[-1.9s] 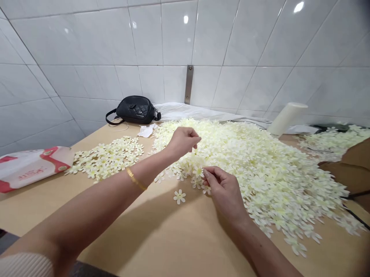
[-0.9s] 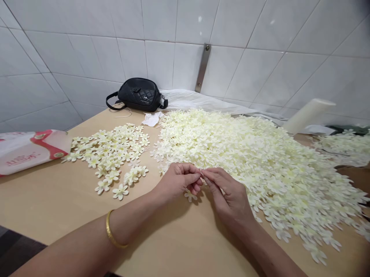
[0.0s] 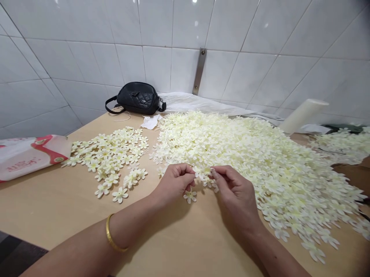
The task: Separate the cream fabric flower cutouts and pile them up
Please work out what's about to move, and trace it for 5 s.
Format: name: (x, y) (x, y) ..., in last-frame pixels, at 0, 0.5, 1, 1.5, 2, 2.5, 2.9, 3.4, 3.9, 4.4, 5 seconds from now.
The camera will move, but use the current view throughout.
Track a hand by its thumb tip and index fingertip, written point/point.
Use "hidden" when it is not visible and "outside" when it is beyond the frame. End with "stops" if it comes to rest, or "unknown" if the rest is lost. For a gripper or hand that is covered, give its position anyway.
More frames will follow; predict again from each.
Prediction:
cream fabric flower cutout: (190, 196) (190, 196) (190, 196) (190, 196) (190, 196) (190, 196) (190, 196) (190, 196) (188, 196) (197, 173) (199, 177)
cream fabric flower cutout: (212, 171) (223, 168) (232, 166) (205, 177) (203, 174) (204, 179) (206, 179) hidden hidden hidden hidden
left hand: (197, 178)/(195, 181) (204, 158)/(202, 160) (221, 148)/(219, 153) (211, 179)/(205, 181) (206, 182)/(201, 184) (202, 183)/(204, 180) (208, 182)/(202, 182) (187, 161)/(185, 166) (189, 163)/(186, 169) (200, 175)/(196, 181) (201, 175)/(195, 184)
right hand: (215, 175)/(211, 174) (223, 171)/(222, 173) (231, 167)/(230, 168) (216, 184)/(204, 175) (211, 178)/(206, 173) (210, 178)/(209, 186) (213, 177)/(210, 185) (240, 164)/(236, 164) (193, 197)/(188, 202) (200, 176)/(196, 175) (206, 176)/(203, 181)

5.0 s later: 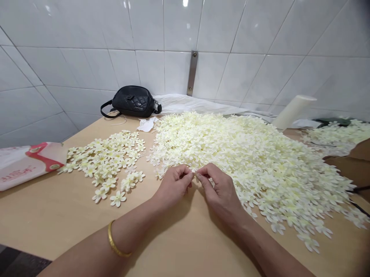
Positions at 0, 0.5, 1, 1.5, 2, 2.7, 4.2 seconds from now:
left hand: (197, 174)/(191, 184) (195, 172)/(190, 179) (194, 174)/(193, 181) (198, 177)/(197, 184) (200, 180)/(199, 186) (200, 181)/(197, 186) (223, 149)/(224, 156)
right hand: (201, 175)/(199, 181) (204, 173)/(198, 173) (202, 174)/(195, 174) (199, 178)/(193, 185) (201, 178)/(194, 187) (202, 177)/(197, 186) (247, 167)/(239, 168)

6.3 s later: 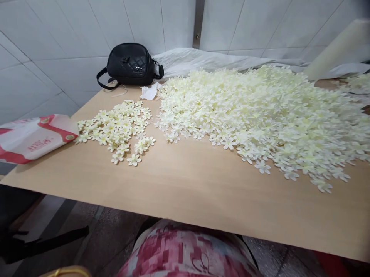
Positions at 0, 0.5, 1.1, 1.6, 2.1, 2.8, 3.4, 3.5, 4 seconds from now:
cream fabric flower cutout: hidden hidden hidden hidden (181, 159) (194, 168) (193, 166) (193, 165) (195, 162)

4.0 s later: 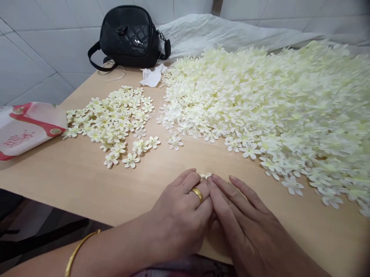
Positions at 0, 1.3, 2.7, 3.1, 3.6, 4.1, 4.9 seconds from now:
cream fabric flower cutout: (205, 177) (201, 184) (237, 138) (217, 133) (227, 132) (208, 131) (227, 136)
left hand: (211, 212)/(215, 206) (198, 194)/(201, 188) (238, 122)/(221, 151) (225, 120)/(214, 140) (235, 134)/(224, 141) (217, 136)/(210, 141) (230, 140)/(220, 119)
right hand: (223, 225)/(203, 193) (216, 190)/(207, 194) (245, 146)/(245, 167) (230, 144)/(215, 130) (235, 136)/(228, 145) (225, 154)/(210, 130) (233, 145)/(218, 125)

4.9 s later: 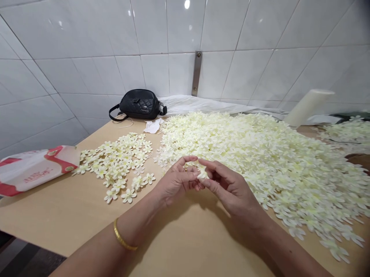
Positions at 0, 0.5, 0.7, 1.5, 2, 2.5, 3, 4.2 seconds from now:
left hand: (202, 175)/(198, 161) (198, 166)/(199, 163) (199, 166)/(201, 167) (206, 174)/(204, 177) (206, 179)/(202, 176) (207, 174)/(202, 176) (205, 171)/(203, 176) (199, 169)/(201, 176)
right hand: (204, 179)/(195, 165) (210, 172)/(216, 188) (210, 169)/(208, 182) (208, 168)/(200, 161) (200, 174)/(197, 162) (205, 170)/(206, 171) (210, 164)/(214, 178) (206, 179)/(195, 173)

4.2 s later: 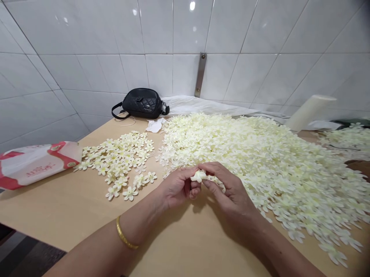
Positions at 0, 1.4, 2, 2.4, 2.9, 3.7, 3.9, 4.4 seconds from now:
left hand: (202, 169)/(204, 176) (201, 166)/(199, 174) (201, 165)/(200, 176) (202, 166)/(202, 178) (203, 172)/(199, 174) (202, 169)/(196, 173) (204, 171)/(201, 176) (209, 174)/(204, 179)
right hand: (209, 179)/(198, 173) (215, 176)/(206, 176) (208, 176)/(202, 177) (211, 177)/(206, 182) (212, 171)/(211, 179) (234, 153)/(230, 154) (209, 175)/(203, 176) (212, 176)/(205, 183)

